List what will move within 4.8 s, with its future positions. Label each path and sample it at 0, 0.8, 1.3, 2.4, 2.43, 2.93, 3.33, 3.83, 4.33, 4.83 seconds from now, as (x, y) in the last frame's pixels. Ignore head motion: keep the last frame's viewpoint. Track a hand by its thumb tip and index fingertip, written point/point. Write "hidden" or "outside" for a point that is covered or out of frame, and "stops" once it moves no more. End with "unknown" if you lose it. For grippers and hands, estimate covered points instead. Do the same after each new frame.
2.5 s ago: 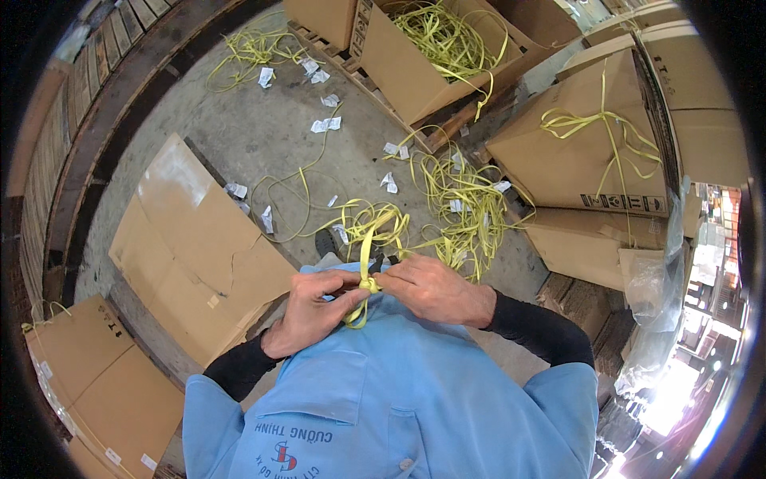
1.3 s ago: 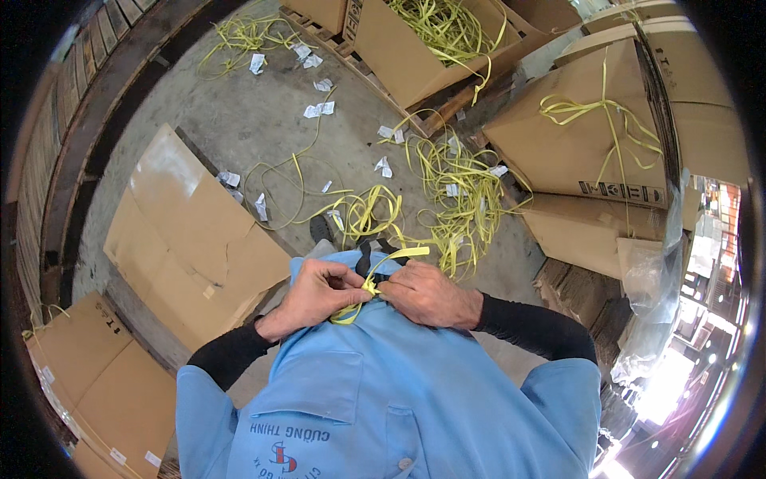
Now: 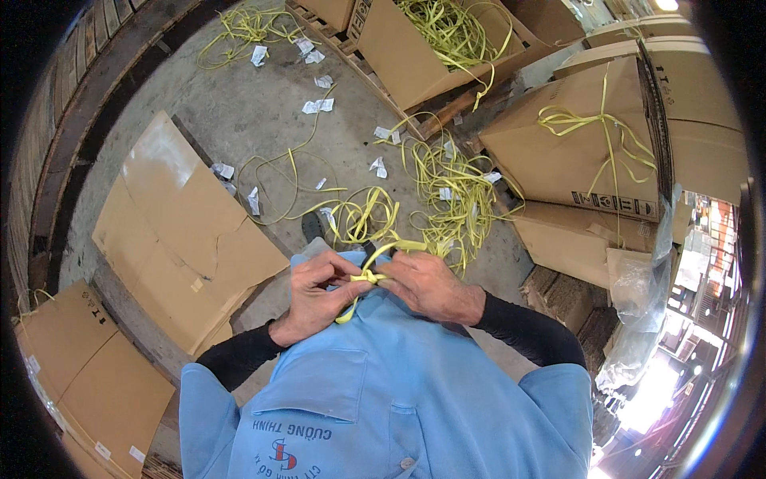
long knotted yellow strap: (367, 274) (371, 293) (367, 293) (370, 298) (374, 289) (382, 288) (375, 296) (372, 288) (362, 243) (343, 223)
left hand: (365, 285)/(361, 278) (366, 303)/(365, 294) (363, 303)/(360, 292) (357, 312)/(313, 302) (356, 309)/(312, 301) (366, 297)/(357, 290) (358, 304)/(345, 300) (358, 303)/(348, 298) (317, 257)/(311, 255) (289, 206)/(278, 202)
right hand: (386, 289)/(392, 283) (386, 311)/(385, 301) (381, 310)/(381, 300) (380, 310)/(371, 287) (383, 304)/(374, 278) (398, 268)/(391, 266) (389, 283)/(372, 270) (377, 269)/(375, 270) (482, 196)/(472, 201) (371, 217)/(339, 224)

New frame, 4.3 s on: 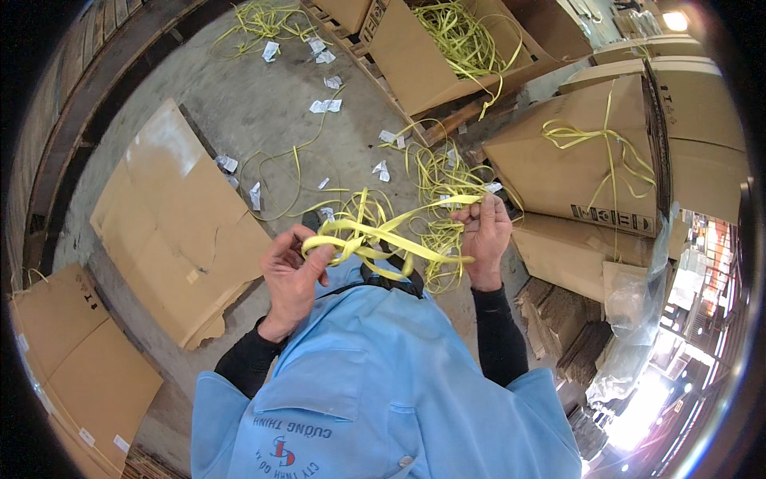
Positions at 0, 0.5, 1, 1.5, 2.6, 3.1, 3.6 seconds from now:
long knotted yellow strap: (371, 237) (355, 214) (389, 140) (357, 192) (426, 198) (367, 322) (315, 404)
left hand: (326, 247)/(320, 245) (303, 193)/(293, 188) (373, 211)/(377, 191) (98, 199)/(95, 200) (206, 133)/(203, 149) (66, 166)/(64, 174) (21, 239)/(21, 237)
right hand: (489, 199)/(479, 203) (382, 211)/(350, 217) (385, 183)/(371, 180) (637, 245)/(645, 239) (596, 239)/(592, 238) (610, 366)/(614, 360) (604, 371)/(605, 374)

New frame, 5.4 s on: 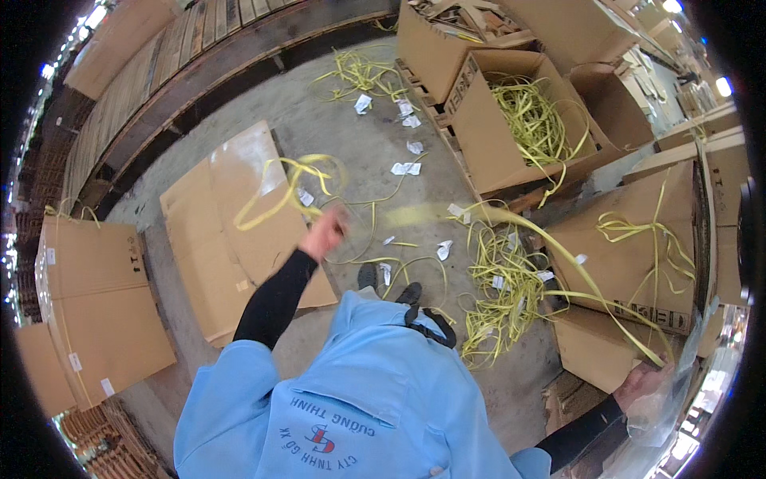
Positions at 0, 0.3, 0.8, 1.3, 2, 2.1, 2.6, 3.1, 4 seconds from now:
long knotted yellow strap: (479, 213) (416, 317) (333, 336) (364, 322) (357, 306) (376, 275) (405, 153) (429, 233) (473, 216)
left hand: (307, 199)/(309, 199) (257, 212)/(258, 214) (116, 249)/(118, 251) (370, 290)/(381, 274) (404, 299)/(404, 286) (381, 275)/(373, 258) (200, 191)/(192, 183) (227, 205)/(225, 194) (335, 118)/(346, 123)
right hand: (667, 367)/(667, 358) (643, 408)/(654, 409) (660, 438)/(661, 447) unknown

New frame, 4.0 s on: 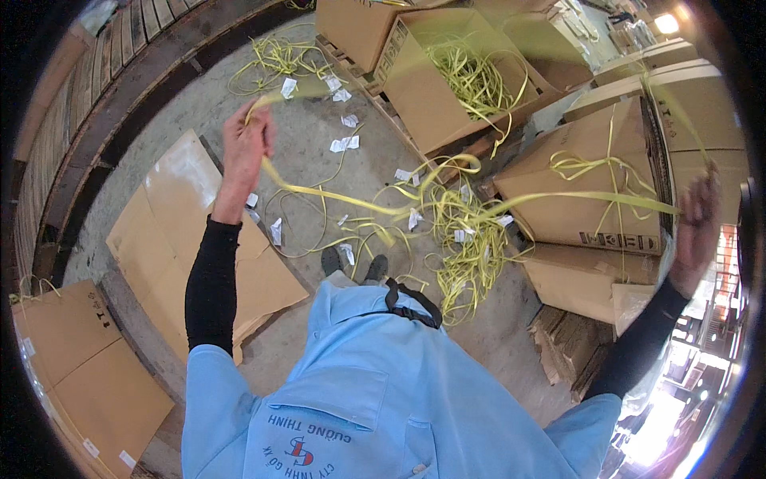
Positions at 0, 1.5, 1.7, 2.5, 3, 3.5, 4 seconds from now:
long knotted yellow strap: (461, 192) (411, 215) (412, 206) (424, 89) (441, 116) (409, 95) (527, 11)
left hand: (278, 109)/(290, 113) (176, 191)/(177, 185) (165, 170)/(165, 165) (214, 179)/(207, 187) (293, 165)/(287, 166) (402, 188)/(397, 182) (335, 185)/(332, 180)

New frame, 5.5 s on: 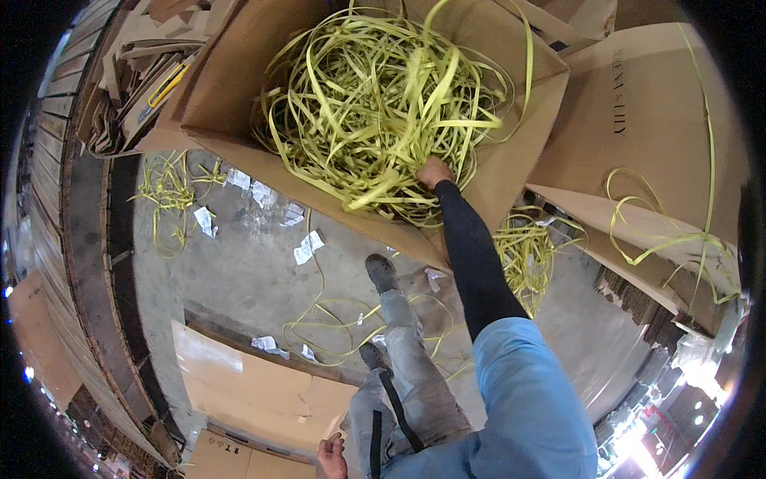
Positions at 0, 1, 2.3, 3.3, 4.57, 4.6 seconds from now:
long knotted yellow strap: (413, 120) (436, 222) hidden hidden hidden hidden
yellow plastic strap: (413, 317) (413, 317) (402, 446) outside (397, 440) (398, 436)
left hand: (336, 440)/(336, 435) (348, 439)/(349, 437) (392, 441)/(389, 441) outside outside outside
right hand: (414, 171)/(428, 165) (437, 372)/(439, 361) (410, 452)/(406, 449) outside/(474, 477) (404, 446)/(402, 440) (408, 436)/(408, 429)

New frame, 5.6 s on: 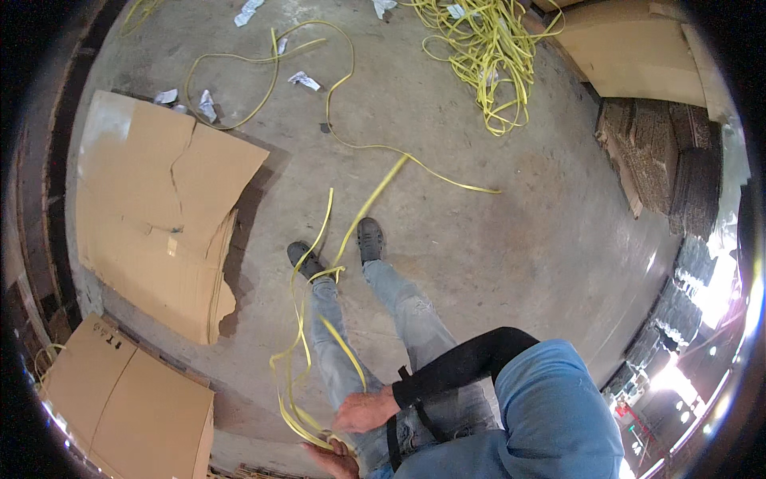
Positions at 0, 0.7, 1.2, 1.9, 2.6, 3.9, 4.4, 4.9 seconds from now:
yellow plastic strap: (309, 347) (288, 369) (317, 318) (310, 331) (290, 331) (316, 320) stops
wavy yellow plastic strap: (335, 134) (335, 134) (382, 156) (393, 316) (295, 346) (321, 322) stops
looped yellow plastic strap: (237, 86) (237, 86) (237, 86) (237, 86) (237, 86) (375, 306) (330, 299) (330, 299)
left hand: (315, 440)/(316, 433) (325, 472)/(335, 471) (377, 396)/(389, 396) (326, 433)/(335, 433) (330, 401)/(325, 405) (351, 382)/(353, 378) (356, 390)/(348, 394) (403, 250)/(375, 261)
right hand: (347, 430)/(344, 425) (385, 211)/(391, 197) (381, 159)/(383, 150) (388, 381)/(381, 379) (312, 120)/(307, 107) (365, 290)/(353, 291) (395, 211)/(388, 198) (505, 138)/(504, 136)

